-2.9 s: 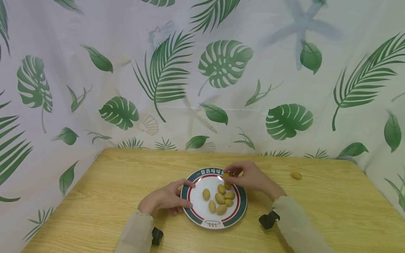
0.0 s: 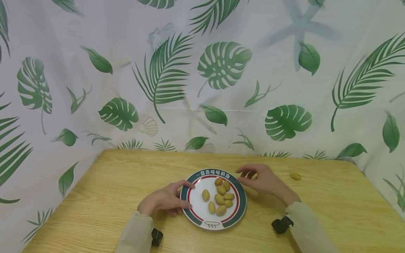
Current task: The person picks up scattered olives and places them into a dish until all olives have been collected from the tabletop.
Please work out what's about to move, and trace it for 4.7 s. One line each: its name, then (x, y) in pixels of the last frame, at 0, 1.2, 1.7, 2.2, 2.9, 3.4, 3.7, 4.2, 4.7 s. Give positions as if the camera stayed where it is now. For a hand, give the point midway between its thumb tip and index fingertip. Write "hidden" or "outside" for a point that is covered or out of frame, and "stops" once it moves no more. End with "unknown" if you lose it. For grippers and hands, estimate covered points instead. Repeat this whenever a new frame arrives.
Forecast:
right hand: (241, 172) (259, 175) (266, 176) (275, 177) (284, 175) (289, 173) stops

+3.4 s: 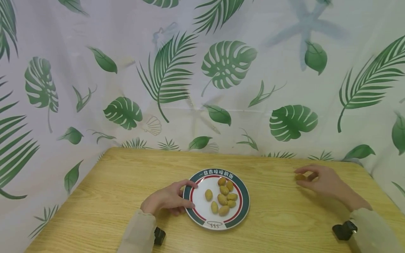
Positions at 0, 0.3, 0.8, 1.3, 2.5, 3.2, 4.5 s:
yellow-green olive: (301, 177) (301, 177) (300, 177) (299, 178) (288, 179) (269, 176) (241, 179)
right hand: (294, 174) (295, 175) (295, 175) (296, 175) (286, 175) (269, 173) (244, 176)

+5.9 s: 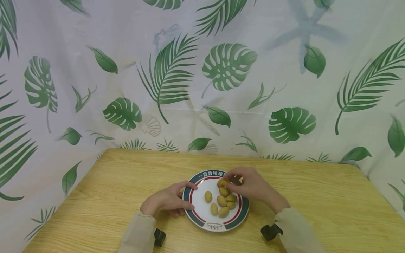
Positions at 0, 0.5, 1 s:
yellow-green olive: (224, 182) (220, 184) (216, 186)
right hand: (229, 178) (224, 181) (221, 183)

